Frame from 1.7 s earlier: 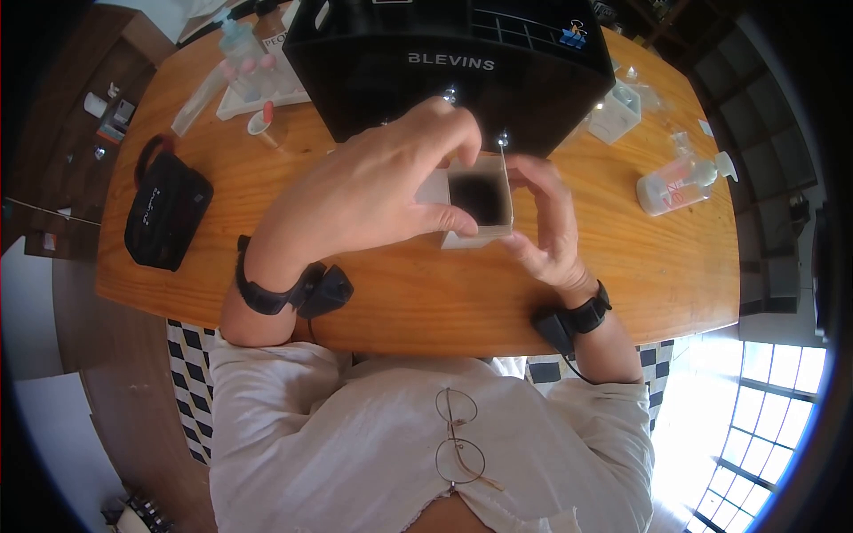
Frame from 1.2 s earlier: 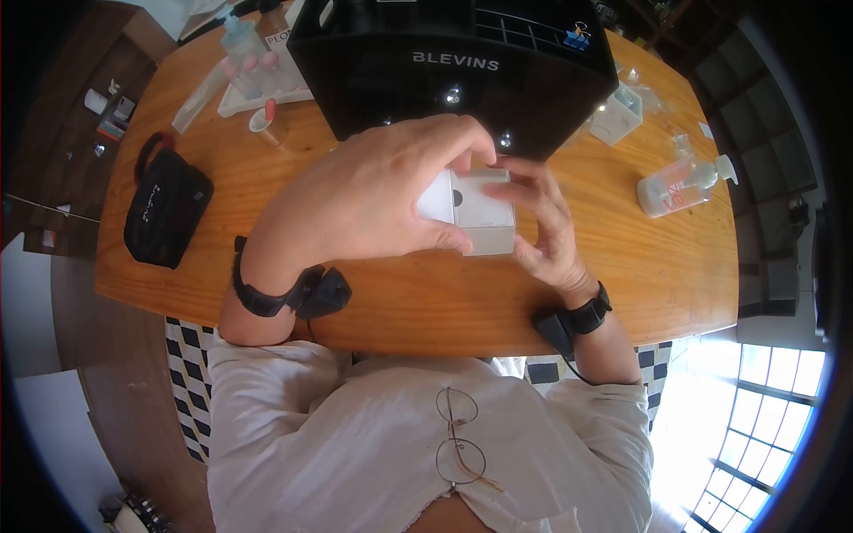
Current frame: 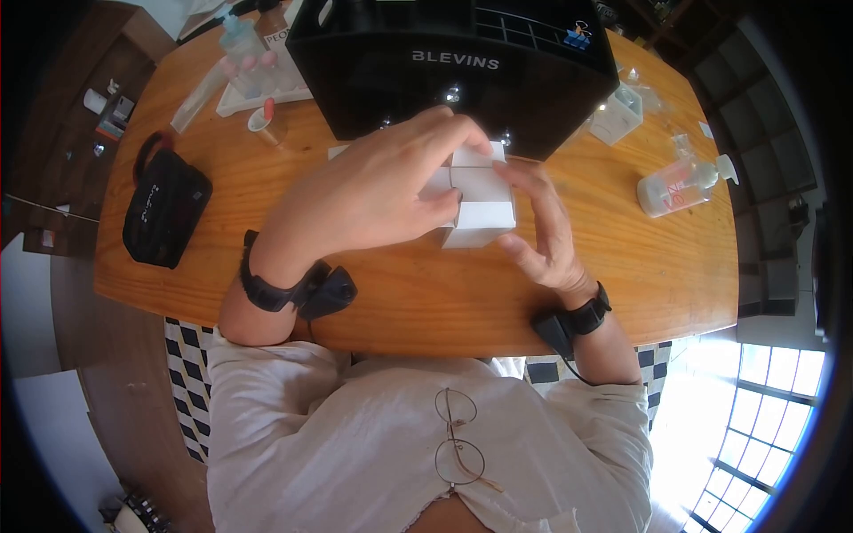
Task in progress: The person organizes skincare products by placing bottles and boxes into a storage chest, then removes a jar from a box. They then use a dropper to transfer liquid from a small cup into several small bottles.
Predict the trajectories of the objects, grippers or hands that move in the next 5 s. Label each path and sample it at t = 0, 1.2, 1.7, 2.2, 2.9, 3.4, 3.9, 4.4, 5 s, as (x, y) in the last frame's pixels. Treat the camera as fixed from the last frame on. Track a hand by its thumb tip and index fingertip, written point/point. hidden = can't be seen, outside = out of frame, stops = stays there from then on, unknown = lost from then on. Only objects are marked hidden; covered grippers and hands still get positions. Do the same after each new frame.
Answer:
tall white skincare carton: (480, 204) (480, 194) (490, 197) (494, 194) (482, 200) (479, 202) (473, 205) (475, 202) (495, 198)
left hand: (442, 191)/(480, 151) (483, 186)/(477, 145) (478, 211)/(488, 156) (476, 213)/(479, 187) (467, 208)/(468, 160) (459, 207)/(460, 168) (422, 276)/(456, 180) (417, 194)/(456, 158) (474, 227)/(516, 152)
right hand: (495, 242)/(496, 171) (494, 247)/(497, 204) (517, 229)/(547, 170) (520, 223)/(552, 166) (517, 231)/(508, 195) (510, 225)/(504, 198) (493, 229)/(492, 189) (477, 239)/(487, 189) (475, 247)/(502, 180)

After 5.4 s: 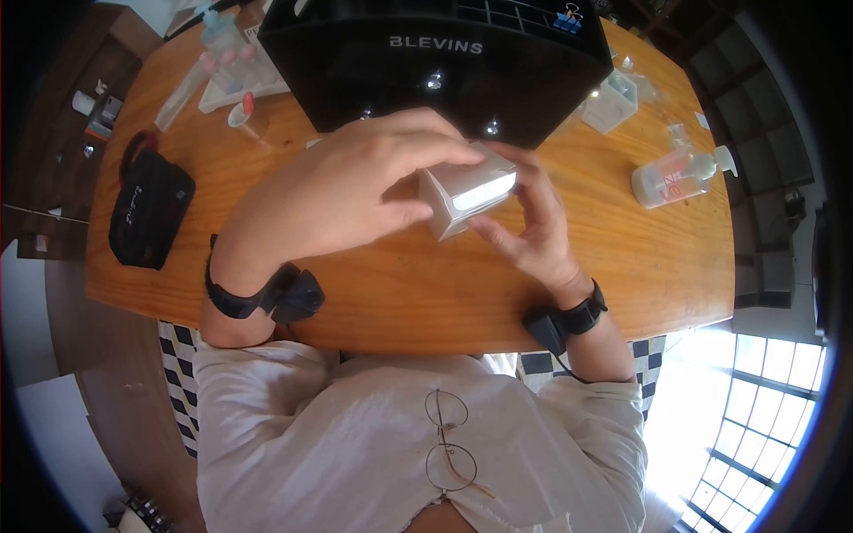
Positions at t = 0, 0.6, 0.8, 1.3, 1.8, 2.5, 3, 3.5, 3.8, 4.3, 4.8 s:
tall white skincare carton: (468, 191) (471, 191) (473, 192) (475, 193) (476, 192) (483, 192) (484, 187) (486, 182) (492, 214) (460, 204) (458, 191)
left hand: (424, 203)/(482, 157) (445, 219)/(465, 169) (445, 221)/(452, 176) (439, 215)/(444, 183) (444, 218)/(440, 187) (450, 225)/(442, 203) (485, 231)/(477, 210) (487, 214)/(474, 210) (472, 218)/(463, 208) (484, 185)/(461, 170) (475, 157)/(464, 143)
right hand: (464, 224)/(486, 167) (458, 229)/(489, 169) (459, 228)/(491, 170) (458, 229)/(498, 167) (459, 229)/(492, 160) (465, 229)/(492, 162) (463, 233)/(482, 161) (465, 226)/(484, 153) (454, 229)/(473, 142) (446, 238)/(456, 173) (444, 228)/(455, 169)

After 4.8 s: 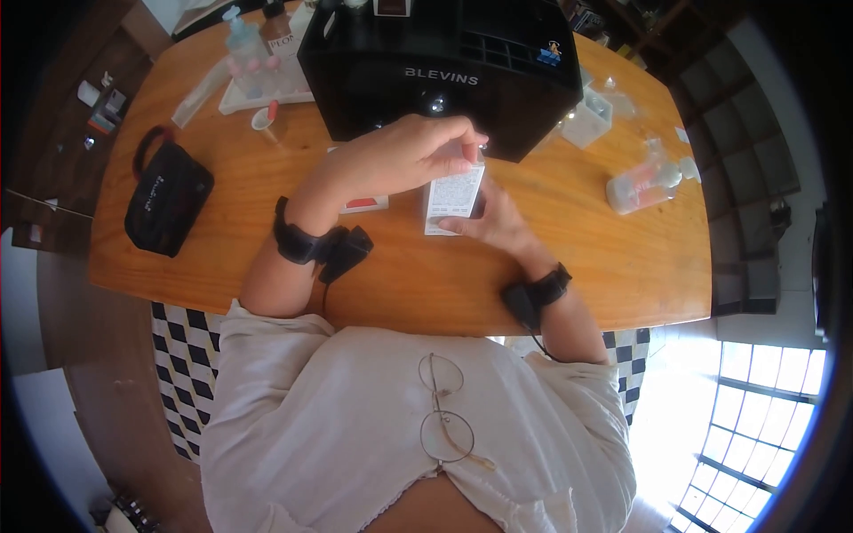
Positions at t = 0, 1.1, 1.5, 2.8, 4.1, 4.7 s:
tall white skincare carton: (453, 195) (453, 184) (450, 183) (437, 198) stops
left hand: (467, 166)/(460, 156) (453, 157)/(474, 144) (450, 157)/(475, 138) (451, 141)/(459, 139) (426, 150)/(438, 142) (428, 161)/(437, 151)
right hand: (440, 225)/(450, 177) (440, 225)/(449, 173) (442, 218)/(450, 175) (450, 200)/(453, 161) stops

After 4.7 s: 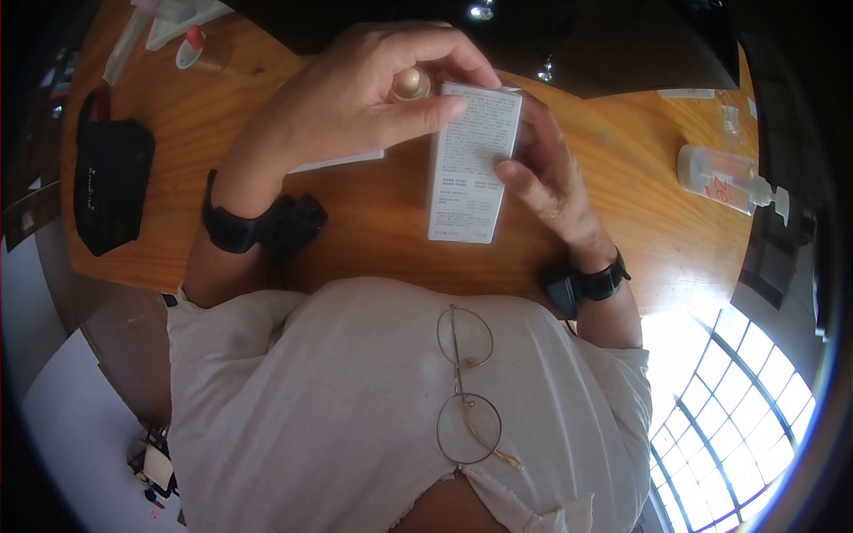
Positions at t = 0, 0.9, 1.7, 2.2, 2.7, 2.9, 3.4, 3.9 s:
left hand: (464, 108)/(482, 89) (446, 99)/(473, 88) (436, 97)/(472, 93) (436, 96)/(471, 92) (439, 96)/(473, 90) (442, 100)/(475, 91) (443, 103)/(475, 83) (449, 111)/(481, 88)
right hand: (494, 166)/(501, 87) (496, 165)/(501, 87) (508, 157)/(503, 88) (508, 158)/(504, 88) (509, 152)/(505, 89) (512, 150)/(504, 90) stops

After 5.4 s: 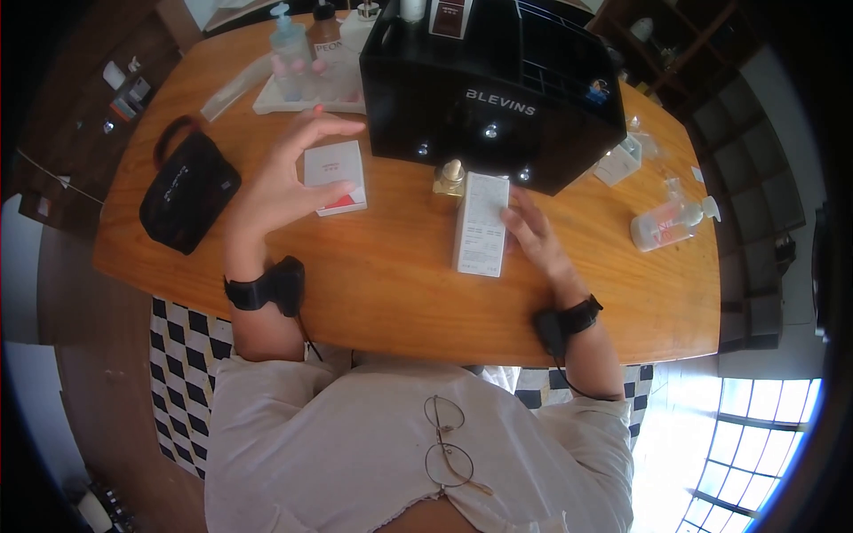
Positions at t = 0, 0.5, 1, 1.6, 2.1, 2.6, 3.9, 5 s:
tall white skincare carton: (481, 224) (483, 223) (483, 223) (456, 208) stops
small gold dropper bottle: (450, 180) (451, 181) (383, 159) stops
left hand: (345, 185)/(356, 130) (454, 206)/(451, 162) (385, 175)/(381, 136) (445, 182)/(441, 152) (435, 194)/(443, 162) (441, 204)/(443, 161) stops
right hand: (504, 209)/(501, 186) (505, 210)/(501, 185) (506, 208)/(502, 187) (475, 190)/(477, 166) (476, 194)/(478, 169) stops

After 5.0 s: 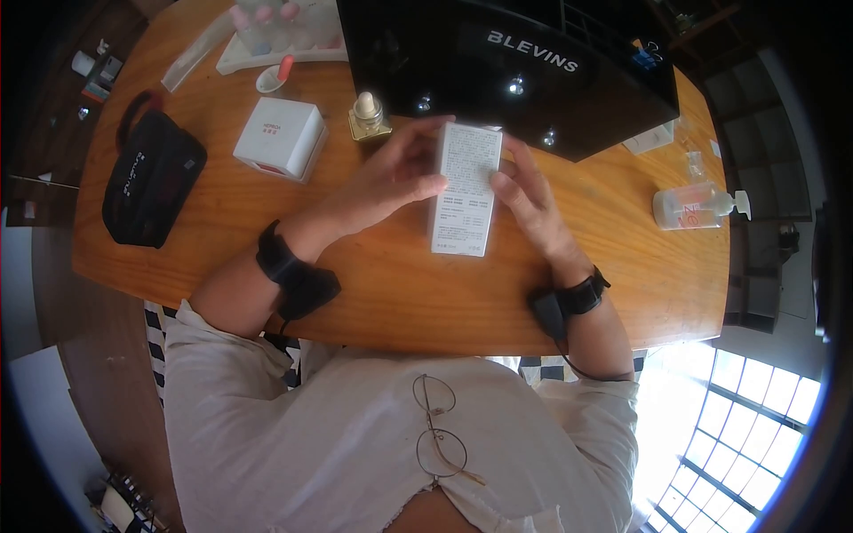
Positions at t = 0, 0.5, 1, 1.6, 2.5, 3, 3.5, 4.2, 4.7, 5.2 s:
right hand: (493, 172)/(487, 132) (493, 173)/(493, 123) (493, 173)/(497, 118) (493, 173)/(495, 122) (491, 173)/(494, 123) stops

